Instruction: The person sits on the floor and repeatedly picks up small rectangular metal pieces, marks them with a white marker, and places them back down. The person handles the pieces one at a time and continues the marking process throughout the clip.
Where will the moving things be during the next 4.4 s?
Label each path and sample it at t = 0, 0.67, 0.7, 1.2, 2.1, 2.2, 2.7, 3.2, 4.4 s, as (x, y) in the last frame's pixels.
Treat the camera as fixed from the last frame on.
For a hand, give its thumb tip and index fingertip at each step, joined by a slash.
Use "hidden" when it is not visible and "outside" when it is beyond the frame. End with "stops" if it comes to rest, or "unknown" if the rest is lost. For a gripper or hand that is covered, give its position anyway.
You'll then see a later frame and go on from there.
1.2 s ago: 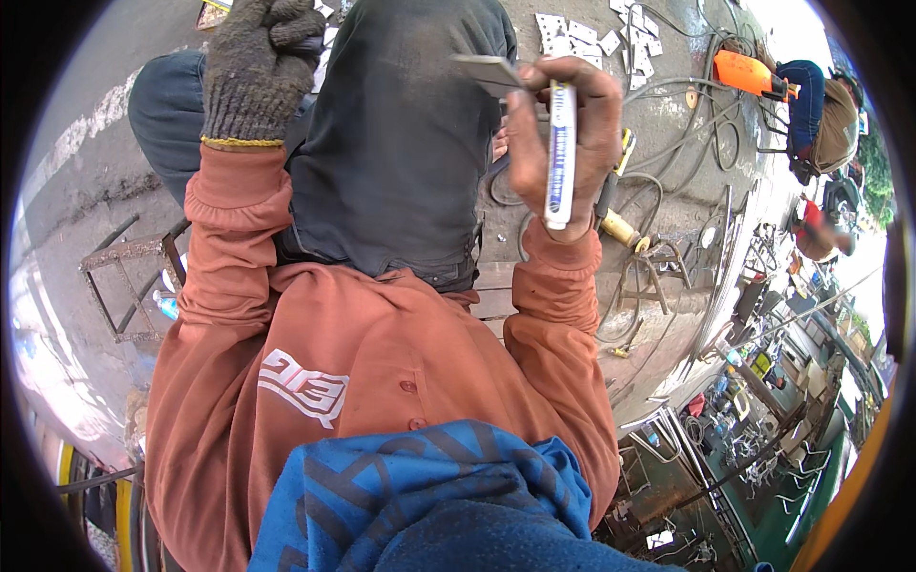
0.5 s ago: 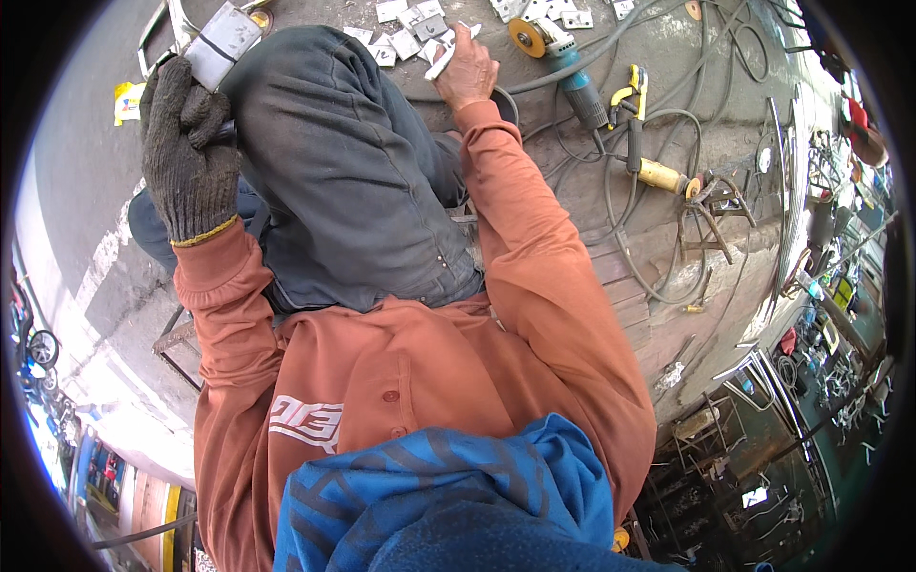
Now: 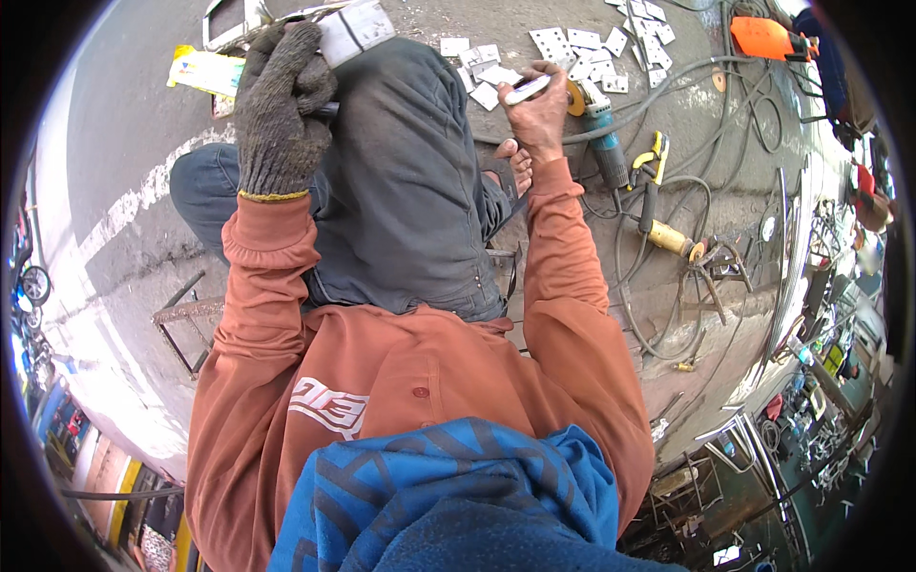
white marker pen: (528, 89) (506, 163) (526, 161) (504, 165) (473, 148) (471, 148) (469, 143) (492, 146) (482, 65)
rectangular metal plate with black line: (352, 30) (344, 74) (348, 74) (354, 77) (354, 77) (349, 80) (357, 74) (348, 72) (225, 105)
small rectangular metal plate: (552, 67) (360, 129) (360, 129) (360, 129) (360, 129) (360, 129) (360, 129) (360, 129) (487, 54)
left hand: (300, 33)/(305, 21) (299, 68)/(297, 77) (301, 65)/(300, 75) (317, 56)/(314, 72) (317, 62)/(318, 72) (308, 53)/(314, 62) (317, 59)/(310, 71) (309, 60)/(303, 73) (209, 109)/(209, 102)
right hand: (497, 86)/(532, 66) (465, 124)/(503, 62) (494, 124)/(522, 59) (459, 149)/(468, 103) (424, 135)/(423, 97) (424, 136)/(423, 97) (423, 127)/(418, 95) (425, 123)/(433, 67) (472, 61)/(494, 37)

